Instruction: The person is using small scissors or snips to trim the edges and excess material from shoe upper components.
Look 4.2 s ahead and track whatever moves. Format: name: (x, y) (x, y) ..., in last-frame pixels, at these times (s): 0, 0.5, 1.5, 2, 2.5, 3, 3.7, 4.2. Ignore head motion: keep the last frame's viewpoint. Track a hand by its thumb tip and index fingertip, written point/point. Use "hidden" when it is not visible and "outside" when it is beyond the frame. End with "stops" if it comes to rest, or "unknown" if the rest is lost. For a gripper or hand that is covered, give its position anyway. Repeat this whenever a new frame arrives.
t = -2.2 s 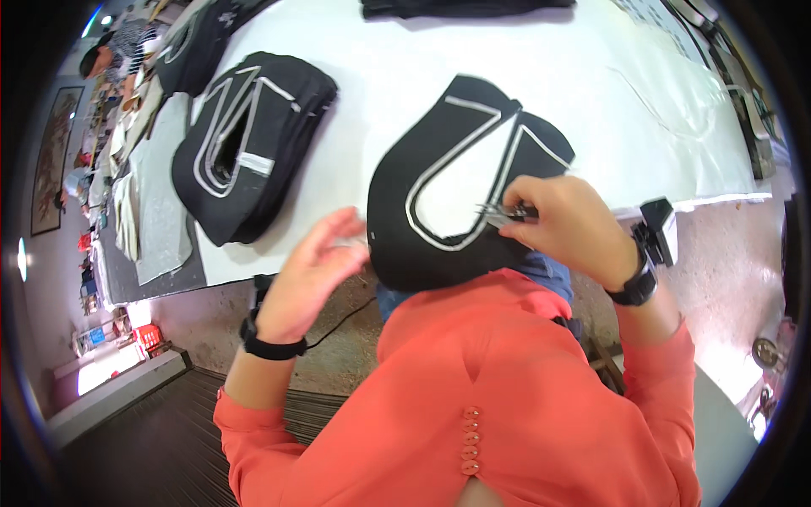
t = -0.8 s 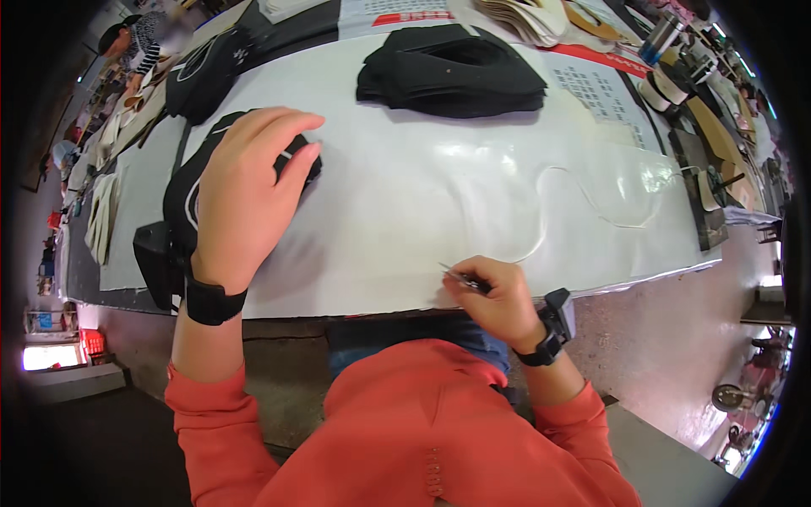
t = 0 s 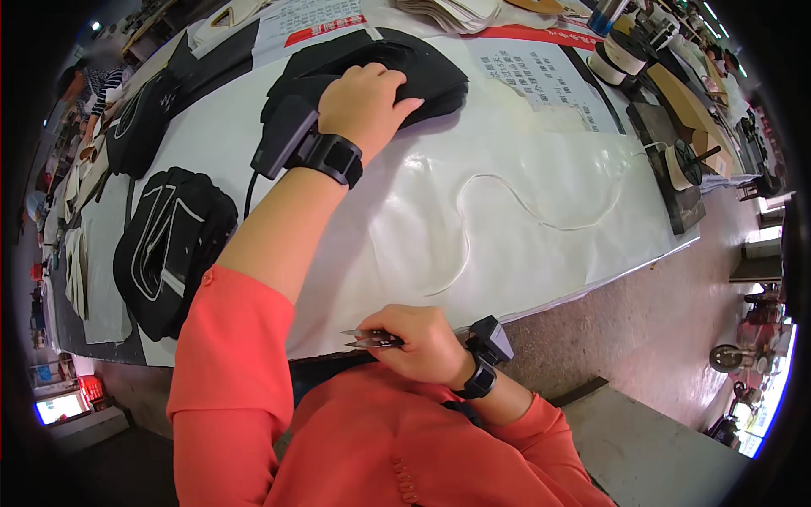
small metal thread snips: (373, 338) (372, 336) (471, 264) (399, 259) (358, 291) (323, 212) (318, 248) (326, 252)
black U-shaped shoe upper: (412, 70) (385, 48) (344, 320) (357, 343) (329, 363) stops
thin white tape strip: (464, 222) (464, 222) (467, 207) (396, 271) (346, 311) (301, 250) (318, 287) (322, 292)
left hand: (413, 101)/(398, 81) (355, 58)/(349, 52) (311, 340)/(306, 313) (344, 350)/(340, 327) (333, 321)/(327, 315) (320, 334)/(303, 299) (335, 339)/(311, 316) (330, 339)/(312, 310)
right hand: (369, 342)/(362, 328) (371, 344)/(362, 328) (472, 276)/(467, 258) (400, 269)/(397, 253) (354, 315)/(354, 300) (306, 251)/(316, 244) (321, 274)/(335, 262) (328, 277)/(338, 266)

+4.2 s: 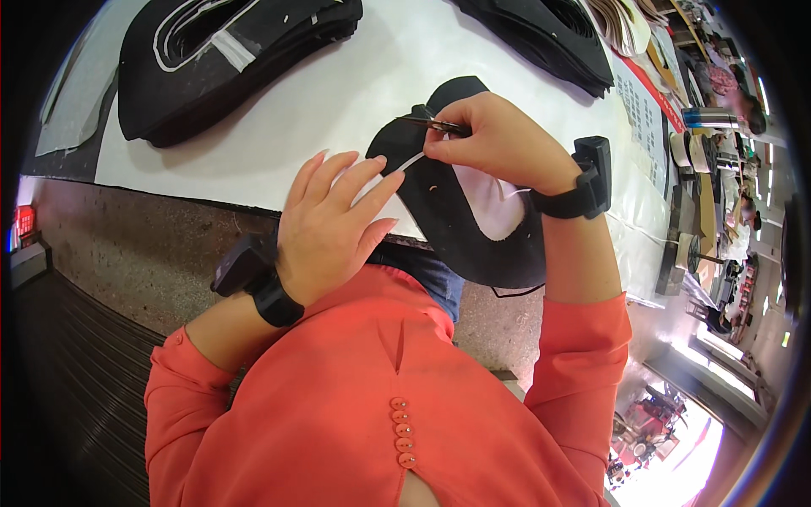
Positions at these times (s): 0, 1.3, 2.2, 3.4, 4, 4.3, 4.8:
small metal thread snips: (441, 125) (470, 205) (452, 217) (499, 198) (500, 190) (521, 200) (538, 204)
black U-shaped shoe upper: (471, 246) (461, 240) (451, 230) (552, 176) (553, 177) (559, 194) (559, 194)
thin white tape strip: (411, 162) (442, 158) (439, 160) (464, 195) (473, 200) (484, 205) (495, 207)
left hand: (378, 219)/(391, 176) (391, 173)/(418, 156) (391, 164)/(429, 145) (438, 227)/(464, 211) (444, 235)/(471, 220) (450, 238)/(472, 225) (452, 236)/(473, 224)
right hand: (433, 151)/(438, 146) (485, 212)/(470, 171) (448, 240)/(451, 186) (487, 209)/(490, 215) (493, 206)/(500, 208) (507, 216)/(513, 215) (528, 215)/(529, 214)

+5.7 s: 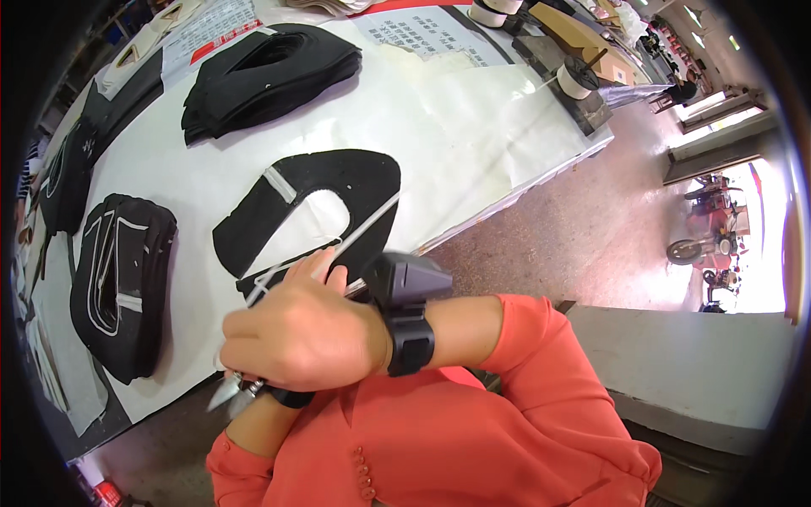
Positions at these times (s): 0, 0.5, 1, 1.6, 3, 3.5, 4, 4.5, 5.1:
small metal thread snips: (239, 392) (510, 66) (378, 195) (394, 202) (368, 207) (370, 205) (370, 203) (366, 197) (360, 191)
black U-shaped shoe upper: (360, 198) (360, 198) (360, 198) (360, 198) (360, 198) (360, 198) (360, 198) (360, 198) (342, 188)
thin white tape strip: (361, 232) (375, 216) (364, 227) (365, 226) (358, 236) (353, 238) (360, 233) (361, 229) (362, 222)
left hand: (326, 290)/(329, 266) (343, 280)/(349, 265) (341, 283)/(345, 267) (327, 262)/(334, 246) (340, 243)/(338, 242) (330, 290)/(337, 276) (335, 284)/(342, 269) (346, 276)/(355, 259) (352, 266)/(366, 247)
right hand: (264, 345)/(259, 337) (501, 68)/(508, 73) (393, 197)/(383, 187) (393, 218)/(386, 208) (374, 223)/(387, 223) (378, 223)/(386, 222) (381, 221)/(387, 220) (375, 217)/(389, 213) (371, 212)/(383, 202)

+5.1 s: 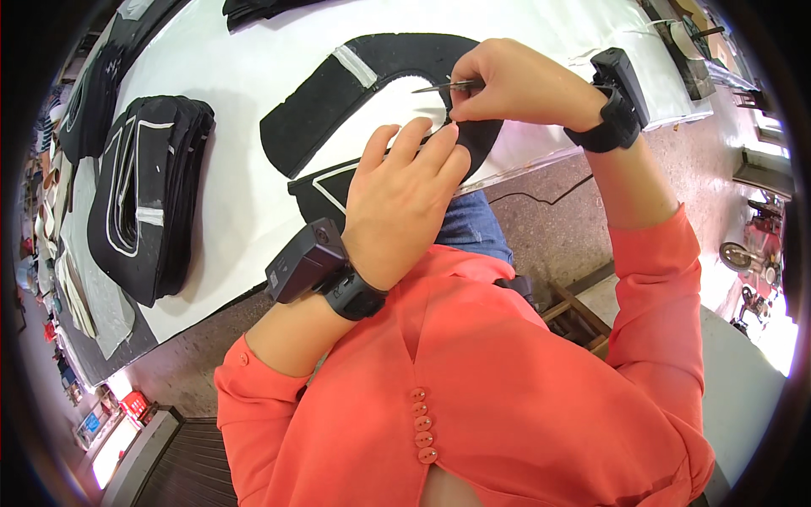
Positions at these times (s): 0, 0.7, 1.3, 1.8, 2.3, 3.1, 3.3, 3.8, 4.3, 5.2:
small metal thread snips: (451, 86) (448, 104) (452, 119) (447, 114) (449, 106) (434, 138) (433, 137) (439, 130) (441, 116) (440, 125)
black U-shaped shoe upper: (442, 74) (465, 154) (466, 170) (466, 166) (461, 167) (420, 192) (433, 193) (444, 195) (456, 189) (350, 169)
thin white tape strip: (451, 123) (443, 141) (445, 153) (444, 145) (443, 145) (410, 169) (422, 162) (431, 159) (441, 146) (433, 153)
left hand: (435, 174)/(455, 154) (424, 189)/(438, 171) (425, 203)/(436, 188) (433, 195)/(444, 175) (421, 197)/(427, 192) (389, 217)/(397, 186) (406, 218)/(420, 196) (412, 208)/(425, 191) (424, 196)/(440, 178) (421, 203)/(434, 183)
right hand: (463, 114)/(477, 104) (457, 130)/(471, 121) (459, 143)/(469, 137) (459, 132)/(469, 123) (460, 131)/(468, 125) (443, 153)/(450, 148) (440, 155)/(446, 152) (447, 149)/(458, 141) (453, 136)/(465, 125) (449, 144)/(458, 137)

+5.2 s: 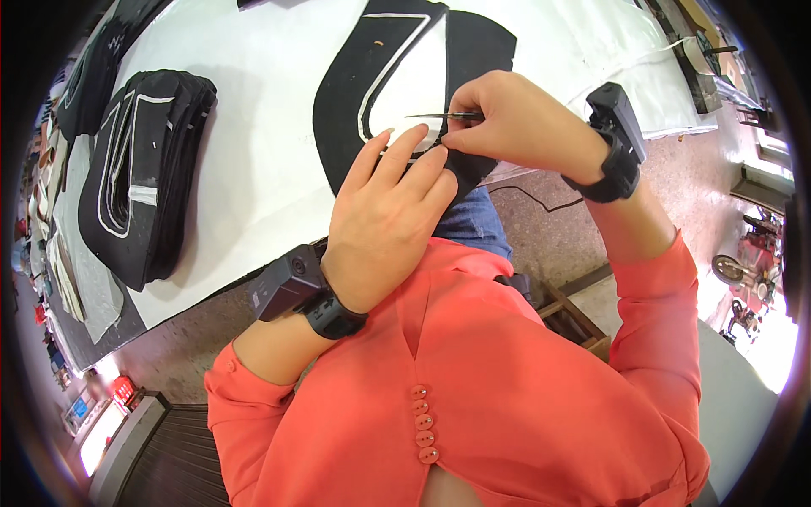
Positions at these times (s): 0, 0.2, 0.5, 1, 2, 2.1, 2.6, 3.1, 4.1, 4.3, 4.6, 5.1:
small metal thread snips: (450, 115) (454, 102) (449, 114) (456, 89) (455, 87) (453, 93) (470, 74) (464, 76) (497, 47) (498, 34) (492, 36) (518, 100)
black U-shaped shoe upper: (355, 155) (347, 149) (344, 146) (346, 144) (339, 155) (337, 155) (335, 164) (348, 101) stops
thin white tape strip: (441, 143) (446, 138) (441, 142) (447, 134) (446, 130) (444, 133) (452, 122) (458, 113) (475, 82) (479, 72) (476, 62) (497, 78)
left hand: (427, 194)/(441, 174) (428, 191)/(443, 171) (424, 190)/(439, 172) (425, 190)/(443, 172) (428, 189)/(443, 167) (429, 190)/(444, 168) (431, 187)/(444, 168) (439, 174)/(453, 153) (444, 125)/(466, 114) (442, 116)/(468, 106) (453, 105)/(476, 93) (457, 100)/(479, 84)
right hand: (458, 136)/(467, 129) (461, 124)/(470, 115) (456, 136)/(468, 131) (460, 116)/(470, 110) (455, 113)/(466, 105) (455, 117)/(465, 109) (470, 101)/(477, 96) (469, 100)/(478, 98) (488, 74)/(499, 73) (490, 58)/(504, 60) (484, 56)/(500, 58) (525, 99)/(524, 89)

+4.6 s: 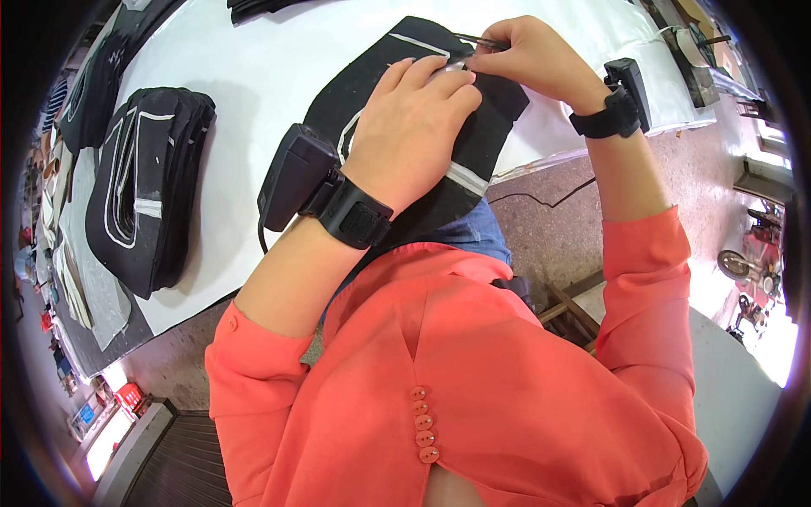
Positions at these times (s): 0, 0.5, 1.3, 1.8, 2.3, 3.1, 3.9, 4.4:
small metal thread snips: (482, 42) (509, 105) (595, 136) (544, 135) (528, 108) (530, 106) (541, 108) (468, 124)
black U-shaped shoe upper: (332, 133) (332, 133) (332, 133) (332, 133) (332, 133) (332, 133) (332, 133) (347, 204)
thin white tape strip: (465, 68) (486, 84) (506, 107) (507, 106) (500, 99) (505, 95) (627, 64) (627, 64)
left hand: (444, 112)/(466, 100) (448, 107)/(469, 90) (470, 112)/(487, 86) (463, 108)/(485, 86) (464, 107)/(485, 86) (478, 110)/(490, 88) (430, 139)/(448, 87) (289, 238)/(288, 200)
right hand: (474, 62)/(491, 63) (516, 103)/(514, 94) (555, 140)/(592, 116) (533, 138)/(560, 143) (520, 110)/(548, 118) (520, 110)/(545, 113) (513, 105)/(521, 96) (477, 134)/(486, 120)

